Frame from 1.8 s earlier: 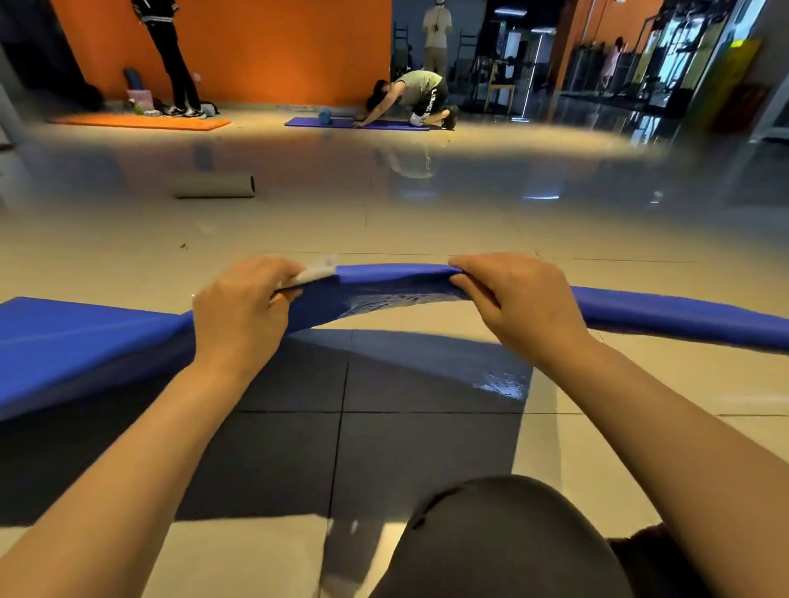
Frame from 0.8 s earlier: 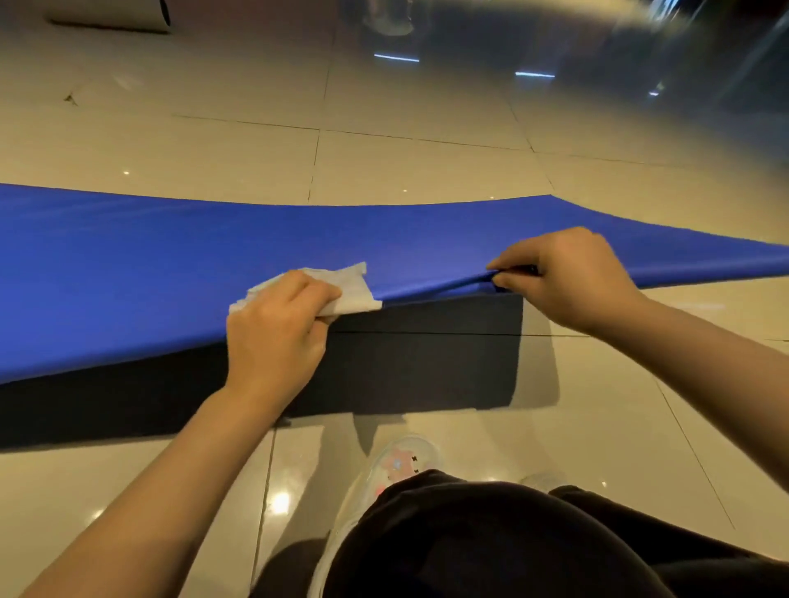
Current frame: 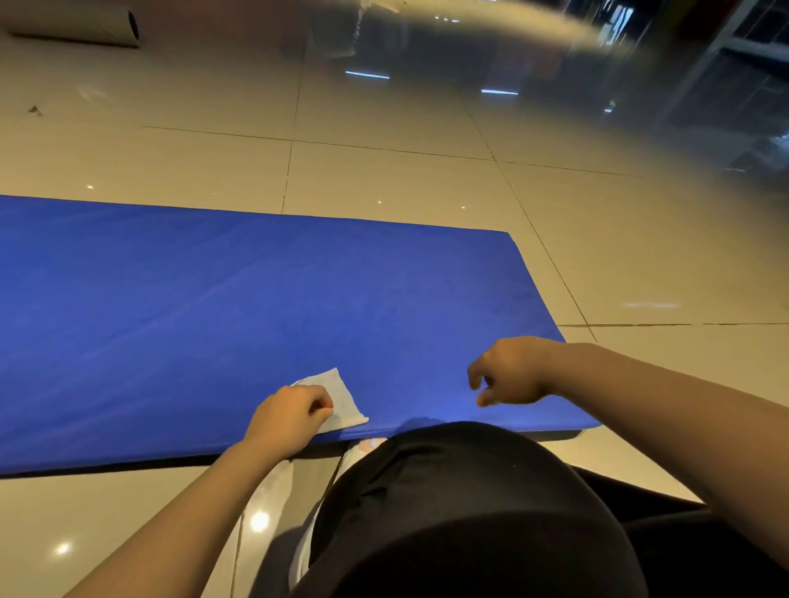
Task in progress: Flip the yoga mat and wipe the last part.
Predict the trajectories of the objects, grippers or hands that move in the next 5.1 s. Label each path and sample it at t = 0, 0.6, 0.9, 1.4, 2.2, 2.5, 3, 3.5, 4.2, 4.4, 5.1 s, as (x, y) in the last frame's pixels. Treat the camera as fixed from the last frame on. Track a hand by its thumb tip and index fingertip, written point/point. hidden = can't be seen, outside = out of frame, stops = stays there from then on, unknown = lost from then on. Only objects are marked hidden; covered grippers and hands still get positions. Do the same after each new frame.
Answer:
blue yoga mat: (222, 321) (238, 333) stops
white wet wipe: (329, 399) (320, 409) (315, 413) (315, 413) (315, 413) (315, 424) (323, 425) (398, 340) (394, 331) stops
left hand: (328, 402)/(330, 403) (368, 328)/(374, 298) (397, 320)/(406, 274) (308, 396)/(306, 380) (342, 428)/(339, 428) (280, 448)/(271, 452) (293, 433)/(284, 440) (380, 326)/(389, 326) (349, 337)/(341, 342) (346, 329)/(343, 337) (343, 321)/(348, 327)
right hand: (475, 397)/(471, 382) (447, 368)/(447, 350) (425, 367)/(428, 347) (397, 371)/(397, 345) (355, 396)/(354, 368) (342, 336)/(341, 318) (375, 359)/(372, 344) (386, 319)/(364, 297) (435, 300)/(435, 303) (435, 290)/(431, 295) (433, 316)/(441, 324)

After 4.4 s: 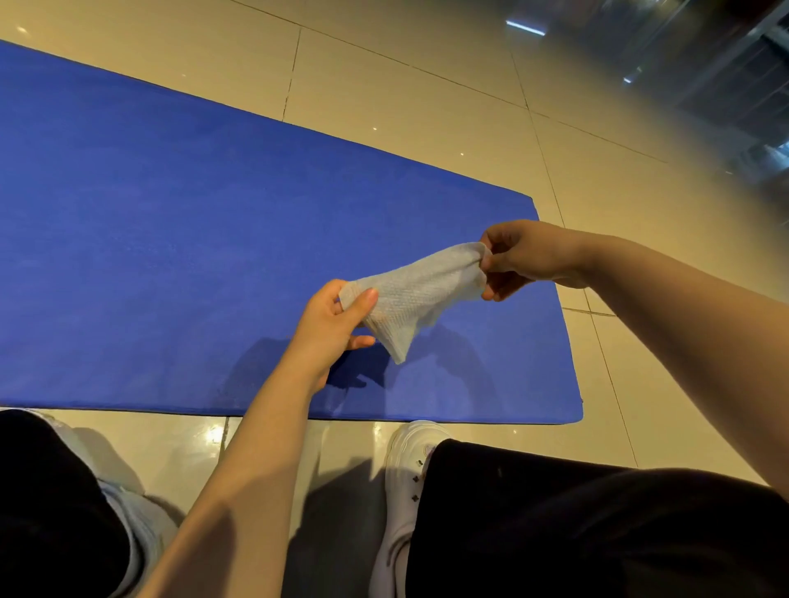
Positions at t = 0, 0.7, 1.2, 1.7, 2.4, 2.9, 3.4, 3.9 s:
white wet wipe: (413, 293) (409, 292) (390, 382) (518, 381) (485, 381) (397, 386) (561, 401) (427, 384)
left hand: (370, 291)/(366, 301) (364, 279)/(370, 288) (339, 384)/(322, 361) (335, 390)/(311, 346) (335, 391)/(308, 347) stops
right hand: (483, 263)/(479, 268) (463, 288)/(470, 299) (427, 367)/(422, 357) (500, 367)/(511, 350) (462, 386)/(461, 358) (372, 398)/(372, 358) (552, 385)/(569, 378) (404, 386)/(404, 356)

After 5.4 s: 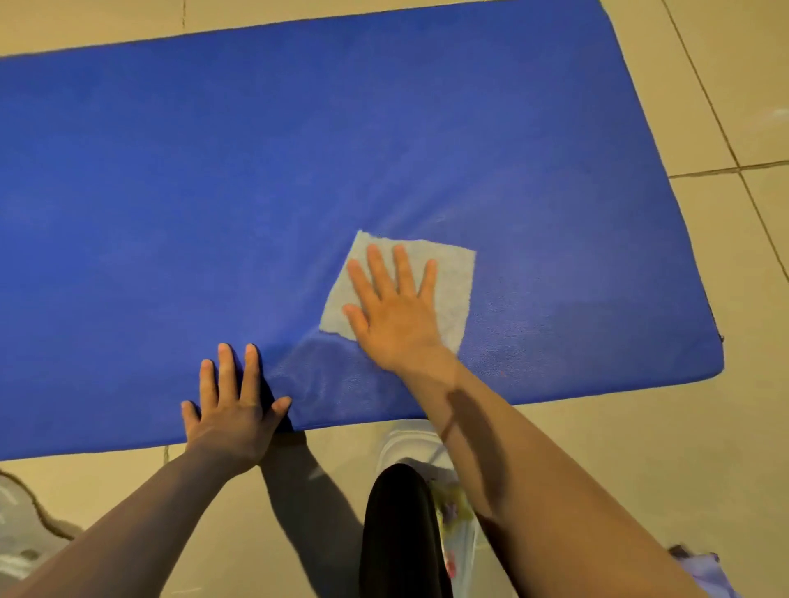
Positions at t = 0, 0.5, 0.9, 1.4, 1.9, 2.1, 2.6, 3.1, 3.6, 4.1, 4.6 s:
white wet wipe: (401, 293) (570, 271) (427, 339) (677, 296) (477, 360) (663, 327) (502, 341) (459, 311) (297, 349) (621, 341) (403, 352)
left hand: (285, 389)/(246, 343) (287, 389)/(247, 342) (294, 391)/(260, 351) (333, 403)/(301, 375) (338, 403)/(305, 375) (336, 403)/(304, 373) (334, 405)/(302, 373) (330, 412)/(302, 367) (228, 465)/(205, 431) (326, 421)/(308, 379) (325, 417)/(304, 378)
right hand: (350, 302)/(354, 258) (518, 266)/(542, 228) (370, 361)/(379, 314) (651, 282)/(690, 266) (432, 386)/(431, 344) (621, 330)/(650, 301) (444, 361)/(453, 323) (399, 349)/(407, 306) (269, 413)/(248, 370) (545, 356)/(578, 315) (368, 399)/(356, 356)

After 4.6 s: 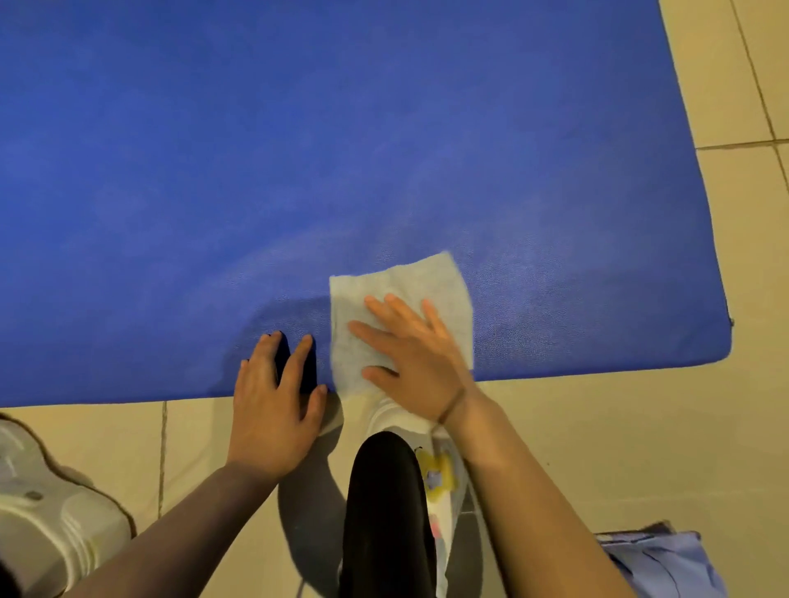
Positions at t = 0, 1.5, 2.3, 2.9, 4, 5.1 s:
blue yoga mat: (259, 179) (259, 179) (278, 178) (273, 176) (292, 200) (292, 200)
white wet wipe: (401, 321) (543, 283) (516, 300) (548, 315) (509, 340) (370, 278)
left hand: (319, 381)/(301, 343) (345, 380)/(322, 322) (319, 361)/(304, 350) (287, 360)/(279, 327) (299, 402)/(300, 359) (310, 340)/(268, 303)
right hand: (363, 366)/(353, 323) (483, 292)/(506, 252) (445, 376)/(446, 311) (484, 348)/(480, 334) (438, 359)/(438, 307) (324, 321)/(309, 272)

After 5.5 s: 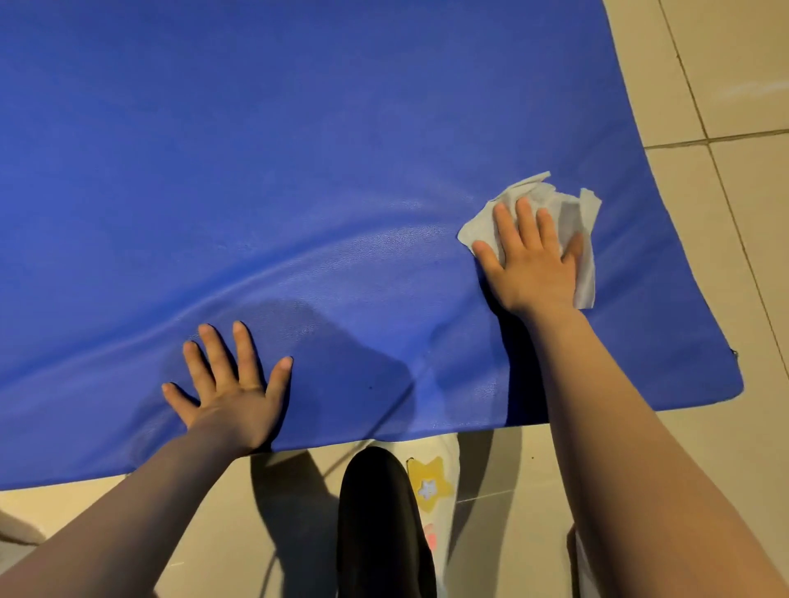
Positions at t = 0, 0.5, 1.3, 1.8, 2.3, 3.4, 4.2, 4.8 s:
white wet wipe: (535, 240) (448, 268) (519, 253) (399, 283) (605, 248) (356, 312) (277, 263) (276, 290)
left hand: (288, 358)/(237, 322) (286, 360)/(237, 323) (285, 360)/(238, 323) (284, 358)/(235, 322) (282, 358)/(235, 323) (282, 354)/(236, 319) (167, 360)/(127, 337) (166, 360)/(130, 339)
right hand: (482, 242)/(500, 205) (391, 282)/(408, 236) (447, 269)/(474, 220) (331, 326)/(335, 281) (544, 239)/(571, 209) (314, 352)/(301, 315) (234, 302)/(215, 268) (235, 337)/(213, 299)

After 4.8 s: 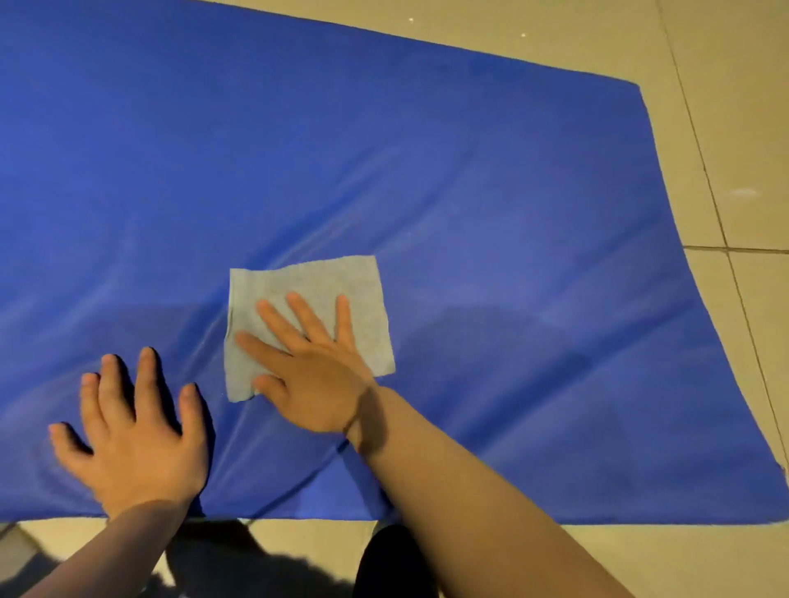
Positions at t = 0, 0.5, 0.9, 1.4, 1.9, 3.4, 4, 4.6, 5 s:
white wet wipe: (308, 325) (614, 280) (332, 332) (435, 335) (446, 347) (446, 347) (446, 347) (550, 288) (604, 241)
left hand: (185, 388)/(144, 357) (189, 385)/(144, 354) (184, 388)/(143, 356) (191, 379)/(154, 344) outside/(225, 499) unknown
right hand: (263, 373)/(246, 328) (558, 268)/(589, 246) (281, 388)/(278, 345) (409, 360)/(410, 301) (726, 570)/(688, 438) unknown

